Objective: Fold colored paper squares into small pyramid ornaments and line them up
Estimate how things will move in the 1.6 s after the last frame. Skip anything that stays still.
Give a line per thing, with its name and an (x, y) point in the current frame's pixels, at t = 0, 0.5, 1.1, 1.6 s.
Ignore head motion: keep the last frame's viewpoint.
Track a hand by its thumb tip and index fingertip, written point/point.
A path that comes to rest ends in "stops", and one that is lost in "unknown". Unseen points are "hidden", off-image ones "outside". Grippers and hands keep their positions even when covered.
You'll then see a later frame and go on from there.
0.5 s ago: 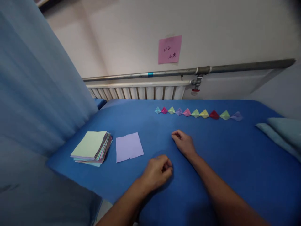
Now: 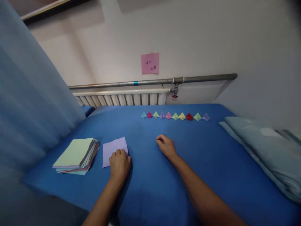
lavender paper square: (115, 151) (154, 161) (152, 186) (147, 184)
left hand: (126, 155)/(124, 155) (146, 172)/(152, 171) (137, 203)/(142, 204) (134, 191)/(134, 183)
right hand: (158, 140)/(156, 141) (172, 152)/(168, 149) (173, 200)/(161, 185) (164, 191)/(159, 179)

